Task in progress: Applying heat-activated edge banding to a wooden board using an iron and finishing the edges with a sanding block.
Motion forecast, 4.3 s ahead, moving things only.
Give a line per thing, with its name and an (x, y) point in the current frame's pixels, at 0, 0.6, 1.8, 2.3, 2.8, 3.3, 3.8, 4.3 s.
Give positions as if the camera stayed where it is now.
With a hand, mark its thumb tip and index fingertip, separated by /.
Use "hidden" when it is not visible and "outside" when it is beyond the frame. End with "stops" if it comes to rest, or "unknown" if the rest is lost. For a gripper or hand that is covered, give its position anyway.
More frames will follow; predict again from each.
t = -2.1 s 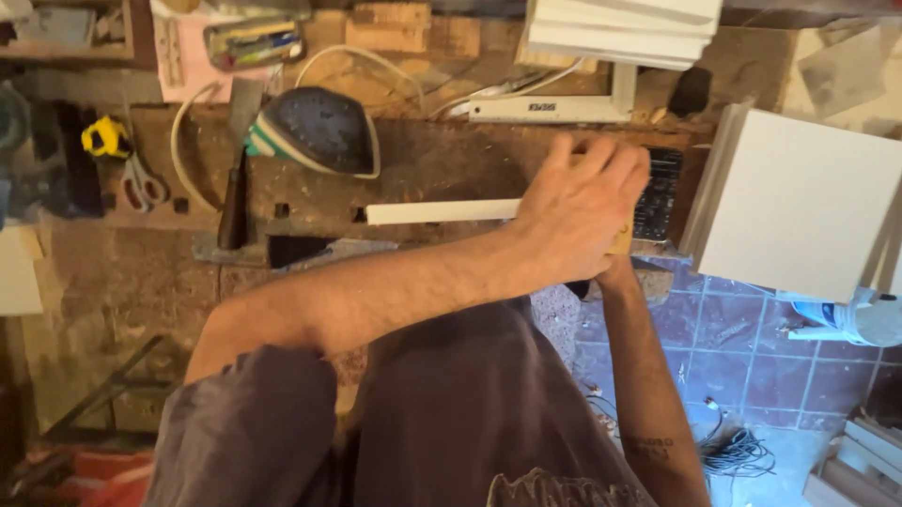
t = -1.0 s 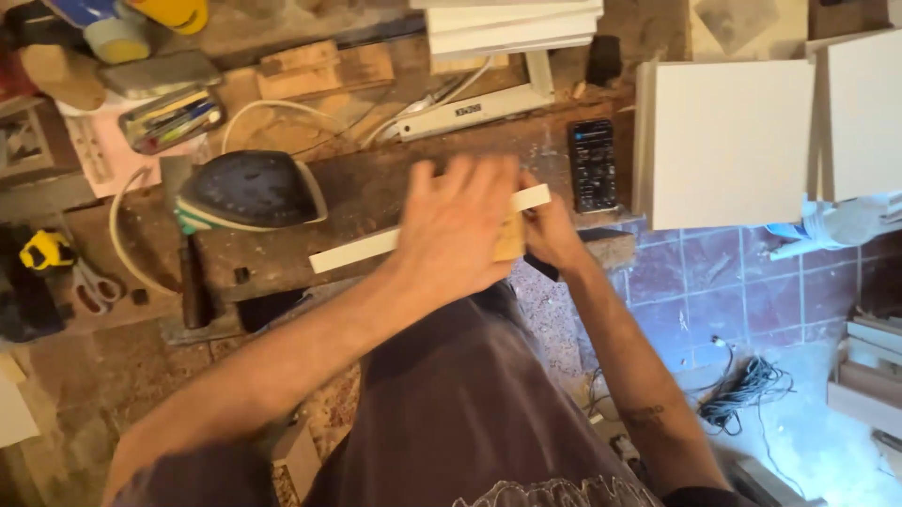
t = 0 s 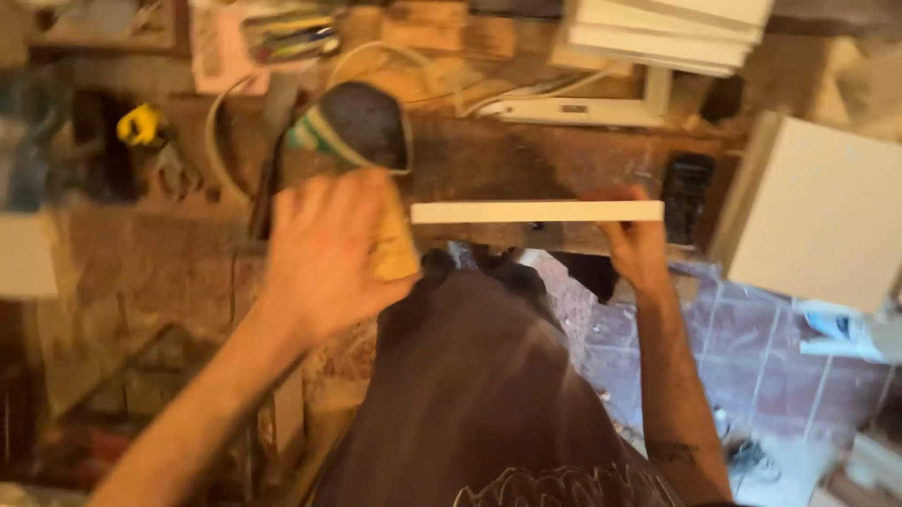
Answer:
white square board: (537, 211) (512, 218) (554, 217) (512, 224) (541, 221) (548, 216) (544, 240) (707, 286)
wooden sanding block: (386, 237) (647, 248) (538, 239) (419, 264) (332, 283) (327, 199) (304, 211) (304, 211)
left hand: (408, 286)/(378, 189) (636, 271)/(694, 174) (547, 276)/(585, 181) (638, 277)/(686, 203) (329, 291)/(310, 242) (348, 234)/(300, 175) (458, 231)/(451, 219) (581, 232)/(580, 242)
right hand: (594, 221)/(608, 207) (620, 231)/(627, 225) (590, 226)/(605, 214) (585, 228)/(598, 212) (596, 226)/(608, 214) (590, 223)/(602, 201) (633, 250)/(642, 235) (779, 380)/(766, 365)

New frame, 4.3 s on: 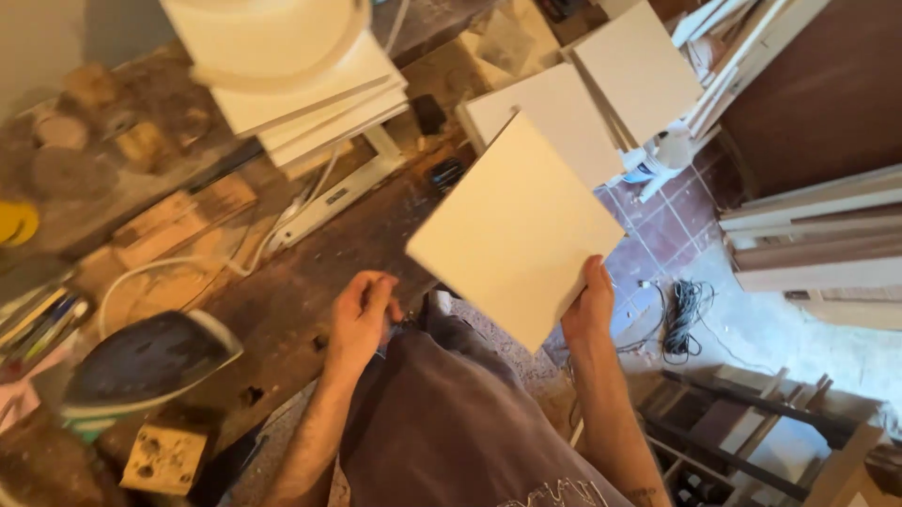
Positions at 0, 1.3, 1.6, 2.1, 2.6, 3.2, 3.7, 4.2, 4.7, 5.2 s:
white square board: (516, 230) (558, 137) stops
white edge banding strip: (21, 487) (21, 487) (21, 487) (21, 487) (21, 487) (21, 487) (21, 487) (21, 487) (21, 487) (48, 497)
left hand: (388, 279)/(397, 284) (440, 281)/(434, 290) (404, 340)/(399, 342) (370, 385)/(367, 385) (370, 366)/(369, 367) (378, 403)/(378, 406) (286, 464)/(286, 463) outside (80, 505)/outside (70, 501)/outside
right hand: (599, 253)/(589, 248) (614, 174)/(607, 201) (488, 228)/(497, 208) (462, 240)/(469, 213) (464, 239)/(473, 210) (465, 243)/(474, 212) (424, 263)/(436, 233) (367, 331)/(371, 304) (452, 339)/(451, 319) (498, 340)/(505, 323)

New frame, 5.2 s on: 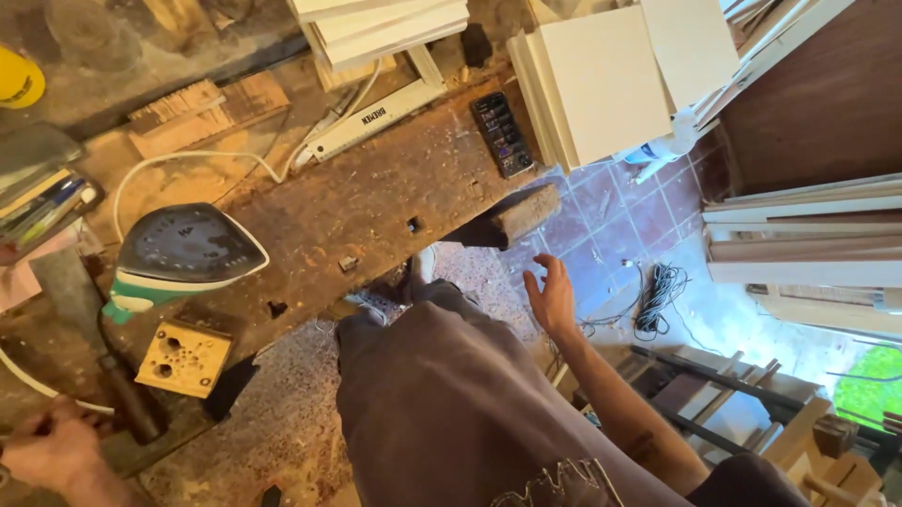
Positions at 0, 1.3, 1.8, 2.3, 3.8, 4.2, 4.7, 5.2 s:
white square board: (691, 45) (691, 45) (689, 38) outside (401, 213) (397, 177) (393, 177) (412, 124)
white edge banding strip: (42, 387) hidden hidden hidden (265, 212) (260, 120) (272, 107) (426, 73)
right hand: (529, 273)/(536, 258) (737, 128)/(708, 144) (687, 84)/(688, 109) (772, 21)/(758, 27) (469, 168)/(470, 197) (468, 120)/(461, 156) (490, 113)/(479, 126) (519, 136)/(512, 134)

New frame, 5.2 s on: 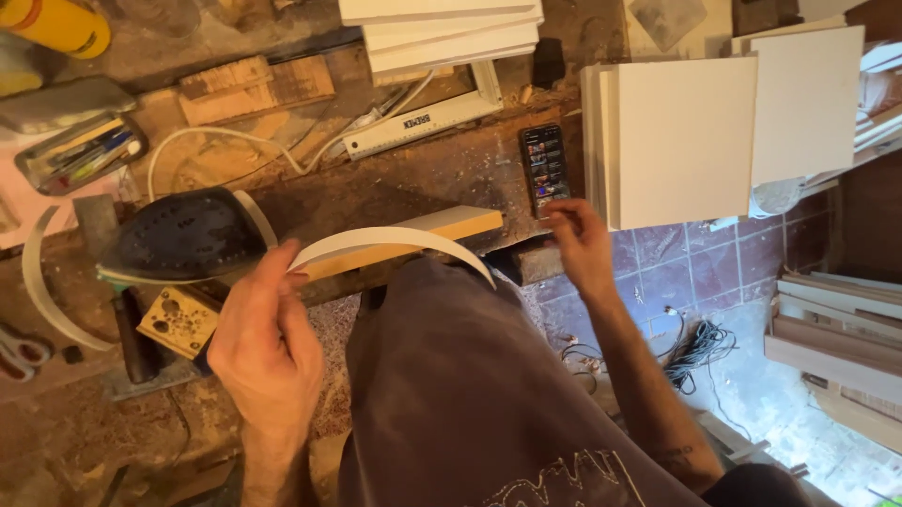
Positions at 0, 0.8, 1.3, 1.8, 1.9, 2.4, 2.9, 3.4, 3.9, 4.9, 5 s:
white edge banding strip: (395, 234) (373, 244) (377, 239) (388, 228) (391, 228) (389, 231) (390, 232) (395, 232) stops
left hand: (272, 285)/(290, 249) (273, 313)/(277, 274) (271, 309)/(277, 273) (281, 294)/(284, 261) (285, 291)/(289, 257) (286, 293)/(288, 261) (289, 291)/(293, 258) (297, 287)/(301, 257) (310, 285)/(307, 255) (305, 291)/(306, 258) (305, 291)/(306, 259)
right hand: (555, 216)/(549, 209) (556, 167)/(546, 150) (554, 161)/(547, 127) (566, 178)/(568, 154) (559, 178)/(573, 150) (535, 178)/(573, 138) (531, 189)/(544, 155) (541, 209)/(558, 176) (548, 224)/(580, 195) (537, 234)/(548, 205) (538, 233)/(551, 205)

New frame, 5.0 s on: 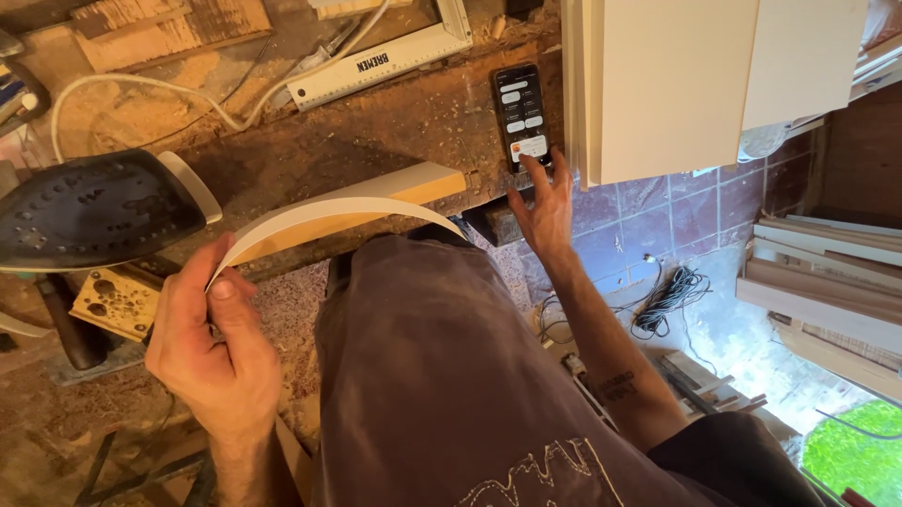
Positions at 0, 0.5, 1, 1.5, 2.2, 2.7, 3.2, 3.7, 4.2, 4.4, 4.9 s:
white edge banding strip: (335, 206) (330, 208) (333, 208) (331, 207) (350, 212) (332, 207) (442, 293) (401, 305) (306, 252) (292, 234) (292, 232)
left hand: (217, 283)/(222, 240) (212, 287)/(217, 243) (215, 286)/(217, 244) (212, 286)/(216, 243) (236, 287)/(241, 245) (232, 287)/(233, 245) (413, 317)/(409, 261) (329, 337)/(316, 304) (168, 303)/(157, 296) (152, 282)/(140, 280) (164, 274)/(152, 266)
right hand: (512, 188)/(525, 155) (515, 185)/(533, 146) (517, 185)/(540, 150) (512, 170)/(545, 125) (498, 136)/(519, 82) (523, 121)/(545, 85) (487, 292)/(461, 274) (470, 281)/(471, 272) (439, 194)/(443, 179) (421, 176)/(430, 168) (416, 172)/(425, 164)

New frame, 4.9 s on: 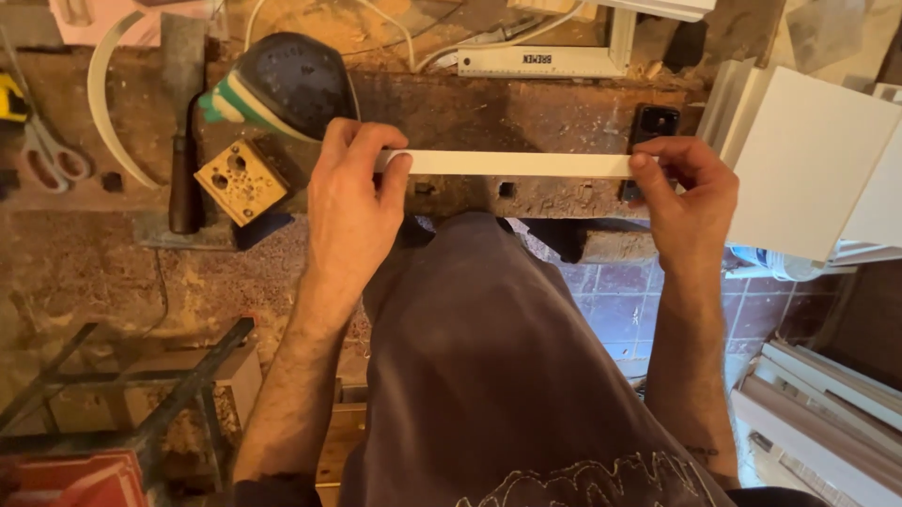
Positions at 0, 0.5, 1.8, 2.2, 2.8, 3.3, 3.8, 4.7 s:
white edge banding strip: (514, 163) (492, 174) (528, 167) (526, 170) (525, 175) (529, 174) (517, 178) (478, 190)
left hand: (403, 156)/(401, 145) (378, 166)/(382, 147) (420, 150)/(412, 144) (438, 144)/(414, 149) (437, 153)/(413, 154) (441, 149)/(418, 152) (449, 155)/(420, 157) (405, 165)/(407, 165)
right hand: (634, 152)/(641, 148) (626, 170)/(631, 170) (699, 189)/(699, 176) (673, 179)/(692, 160) (651, 161)/(678, 139) (652, 193)/(696, 171) (656, 170)/(699, 142) (644, 176)/(699, 154)

